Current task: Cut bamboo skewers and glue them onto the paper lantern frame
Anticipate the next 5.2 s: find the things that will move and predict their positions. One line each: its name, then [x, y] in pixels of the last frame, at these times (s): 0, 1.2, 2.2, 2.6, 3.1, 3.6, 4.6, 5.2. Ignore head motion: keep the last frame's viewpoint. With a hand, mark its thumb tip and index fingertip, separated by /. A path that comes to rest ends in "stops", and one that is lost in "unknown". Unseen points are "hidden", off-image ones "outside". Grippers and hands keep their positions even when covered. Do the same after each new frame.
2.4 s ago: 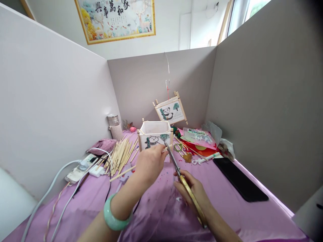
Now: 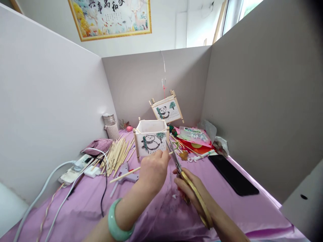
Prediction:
bamboo skewer: [142, 167] [142, 167] [141, 167] [141, 159] [142, 166] [141, 161] [141, 162] [141, 165]
left hand: [168, 157]/[166, 158] [168, 155]/[165, 159] [165, 154]/[163, 158] [166, 152]/[166, 160] [165, 153]/[164, 156] [167, 151]/[164, 161] [164, 151]/[162, 153] [168, 153]/[165, 159]

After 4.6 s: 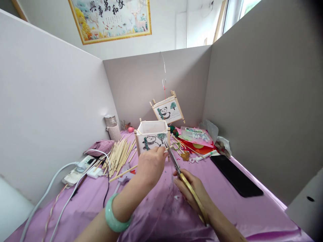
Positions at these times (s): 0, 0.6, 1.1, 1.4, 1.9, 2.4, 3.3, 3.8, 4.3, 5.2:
bamboo skewer: [142, 163] [142, 166] [143, 171] [143, 175] [143, 171] [144, 171] [146, 167] [146, 165] stops
left hand: [165, 152]/[163, 154] [169, 154]/[166, 160] [170, 159]/[167, 168] [170, 161]/[168, 164] [172, 157]/[169, 169] [169, 160]/[167, 162] [168, 158]/[167, 159] [168, 153]/[166, 161] stops

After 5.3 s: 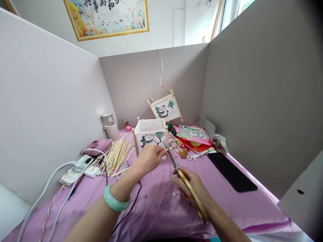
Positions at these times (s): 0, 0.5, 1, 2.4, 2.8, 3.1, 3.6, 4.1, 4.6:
bamboo skewer: [143, 161] [144, 163] [143, 160] [143, 168] [144, 165] [144, 166] [143, 164] stops
left hand: [166, 151]/[164, 159] [166, 153]/[165, 153] [165, 151]/[165, 159] [170, 156]/[167, 159] [171, 152]/[168, 162] [170, 151]/[167, 159] stops
right hand: [172, 177]/[174, 175] [173, 178]/[174, 176] [173, 180]/[173, 176] [173, 178]/[173, 170] stops

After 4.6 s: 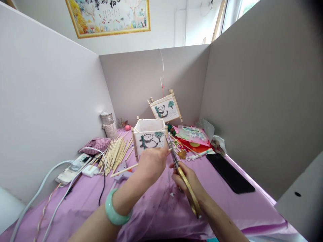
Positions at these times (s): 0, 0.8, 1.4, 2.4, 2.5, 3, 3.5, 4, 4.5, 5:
bamboo skewer: [143, 162] [141, 161] [140, 156] [133, 158] [133, 158] [134, 163] [139, 161] [142, 160] [146, 157] [148, 156]
left hand: [167, 152]/[165, 157] [167, 152]/[164, 154] [166, 150]/[164, 157] [159, 149]/[160, 150] [159, 149]/[160, 150] [159, 151]/[160, 152] [161, 150]/[163, 151] [163, 149]/[164, 151] [165, 148]/[166, 150] [167, 147]/[168, 149]
right hand: [174, 176]/[172, 170] [173, 173]/[170, 170] [171, 176]/[169, 169] [172, 180]/[172, 175] [171, 180]/[172, 175] [172, 177]/[173, 176] [177, 177]/[173, 173] [180, 177]/[174, 173] [182, 177]/[176, 173] [185, 175]/[176, 171]

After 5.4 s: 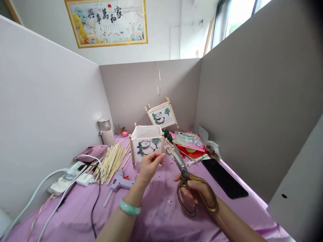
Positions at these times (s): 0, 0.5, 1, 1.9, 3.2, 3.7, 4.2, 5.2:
large gold-handled scissors: [186, 176] [187, 176] [187, 199] [181, 188] [196, 180] [187, 179] [190, 183] [190, 183]
bamboo skewer: [153, 161] [152, 160] [151, 158] [147, 171] [144, 161] [151, 179] [158, 177] [173, 167]
left hand: [164, 153]/[164, 156] [160, 155]/[161, 155] [152, 156]/[154, 155] [158, 167]/[160, 167] [146, 155]/[148, 153] [143, 154]/[140, 151] [156, 169]/[157, 166] [166, 183]/[167, 185]
right hand: [186, 182]/[175, 180] [190, 169]/[177, 175] [187, 190]/[176, 197] [172, 195]/[173, 176] [194, 184]/[192, 175] [183, 181]/[181, 180] [158, 181]/[156, 183] [171, 166]/[170, 171]

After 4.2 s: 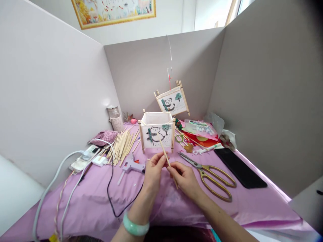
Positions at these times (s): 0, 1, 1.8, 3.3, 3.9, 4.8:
bamboo skewer: [169, 163] [185, 155] [187, 154] [184, 155] [185, 154] [190, 153]
left hand: [166, 155]/[167, 153] [177, 170]/[177, 172] [173, 169]/[174, 174] [169, 170]/[170, 178] stops
right hand: [168, 167]/[166, 169] [182, 153]/[181, 159] [183, 155]/[181, 158] [179, 156]/[178, 159] [179, 156]/[178, 160] [180, 157]/[179, 161]

